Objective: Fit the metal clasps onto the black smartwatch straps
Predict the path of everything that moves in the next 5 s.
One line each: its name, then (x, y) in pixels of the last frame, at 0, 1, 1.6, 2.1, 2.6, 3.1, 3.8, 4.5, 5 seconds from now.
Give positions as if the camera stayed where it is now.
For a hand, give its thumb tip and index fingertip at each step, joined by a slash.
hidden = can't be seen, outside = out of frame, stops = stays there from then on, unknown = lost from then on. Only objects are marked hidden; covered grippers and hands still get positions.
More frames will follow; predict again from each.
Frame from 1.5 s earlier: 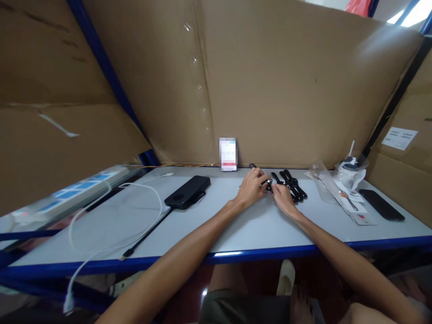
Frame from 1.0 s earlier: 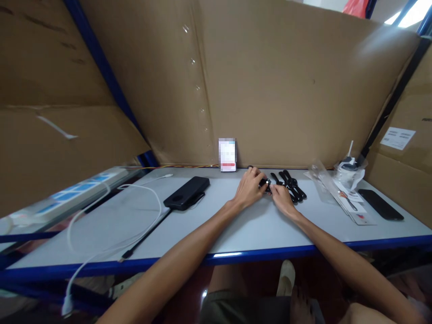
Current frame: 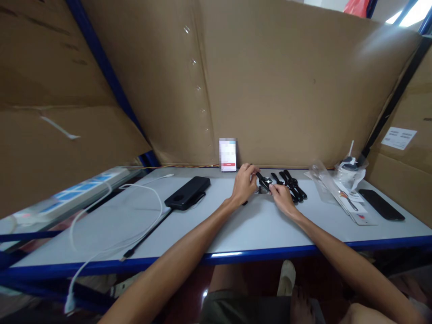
black smartwatch with strap: (265, 181) (266, 184) (266, 185) (266, 185) (264, 187) (265, 187) (291, 173) (275, 185) (295, 183)
left hand: (253, 175)/(260, 173) (266, 177)/(263, 180) (264, 183)/(270, 183) (264, 183)/(270, 187) (261, 185)/(268, 190) (261, 185)/(268, 190) (255, 178)/(262, 180) (256, 181)/(263, 184) (243, 169)/(244, 172)
right hand: (270, 184)/(269, 195) (271, 184)/(269, 195) (270, 185)/(268, 195) (270, 185)/(270, 197) (269, 186)/(269, 198) (268, 186)/(270, 198) (295, 177)/(295, 183) (286, 182)/(288, 186) (300, 191)/(300, 191)

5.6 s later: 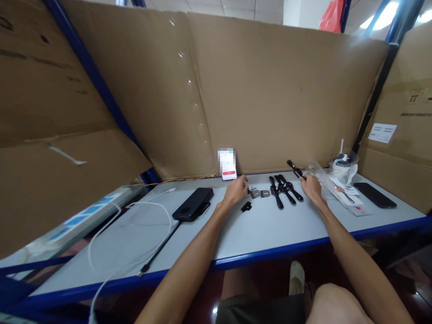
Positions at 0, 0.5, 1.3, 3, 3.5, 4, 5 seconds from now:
black smartwatch with strap: (298, 171) (268, 180) (272, 180) (269, 177) hidden hidden (259, 182)
small metal clasp: (255, 193) (255, 193) hidden (259, 185) (261, 185) (262, 186) (261, 189)
left hand: (246, 186)/(248, 183) (257, 199)/(255, 193) (254, 189)/(253, 192) (256, 182)/(255, 181) (261, 181)/(258, 182) (265, 185)/(260, 187) (267, 180)/(261, 187)
right hand: (301, 177)/(302, 180) (266, 192)/(269, 199) (271, 190)/(273, 196) (268, 185)/(269, 191) unknown

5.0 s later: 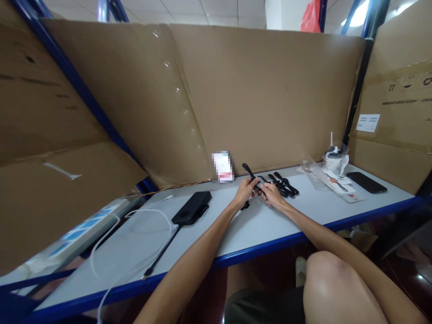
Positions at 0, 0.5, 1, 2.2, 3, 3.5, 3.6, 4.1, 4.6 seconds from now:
left hand: (262, 178)/(257, 185) (262, 178)/(257, 184) (261, 178)/(257, 185) (239, 197)/(241, 198) (259, 183)/(258, 182) (257, 185)/(259, 185) stops

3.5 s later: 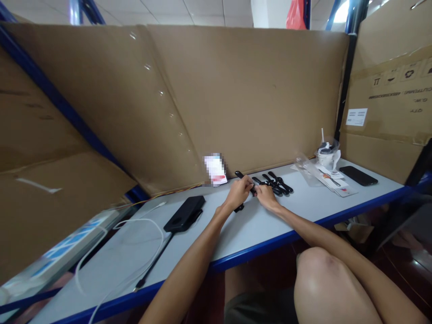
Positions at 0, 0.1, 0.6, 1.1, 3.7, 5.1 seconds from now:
left hand: (251, 185)/(253, 185) (251, 185)/(253, 185) (251, 183)/(253, 184) (253, 183)/(255, 186) (249, 182)/(244, 184) (254, 180)/(250, 185)

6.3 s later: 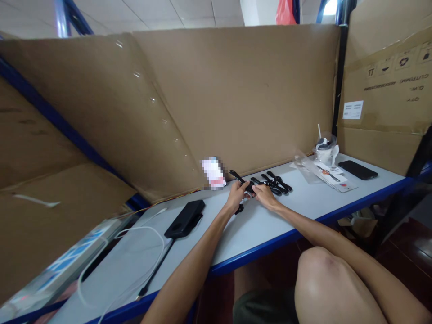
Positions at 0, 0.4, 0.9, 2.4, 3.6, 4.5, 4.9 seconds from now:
left hand: (252, 181)/(249, 186) (251, 181)/(249, 184) (252, 180)/(249, 185) (245, 196)/(247, 194) (241, 188)/(241, 191) (247, 187)/(246, 191) (245, 183)/(246, 186)

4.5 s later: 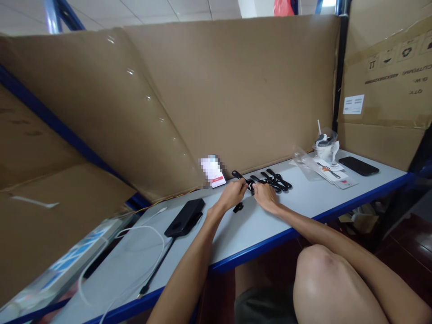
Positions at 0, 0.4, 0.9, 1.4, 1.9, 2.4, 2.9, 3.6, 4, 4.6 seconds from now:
left hand: (247, 185)/(246, 189) (245, 181)/(245, 184) (249, 183)/(251, 183) (251, 183)/(252, 183) (251, 183)/(253, 182) (253, 183)/(252, 182) (252, 183)/(252, 185) (251, 184)/(255, 180) (251, 184)/(254, 184) (252, 183)/(255, 185)

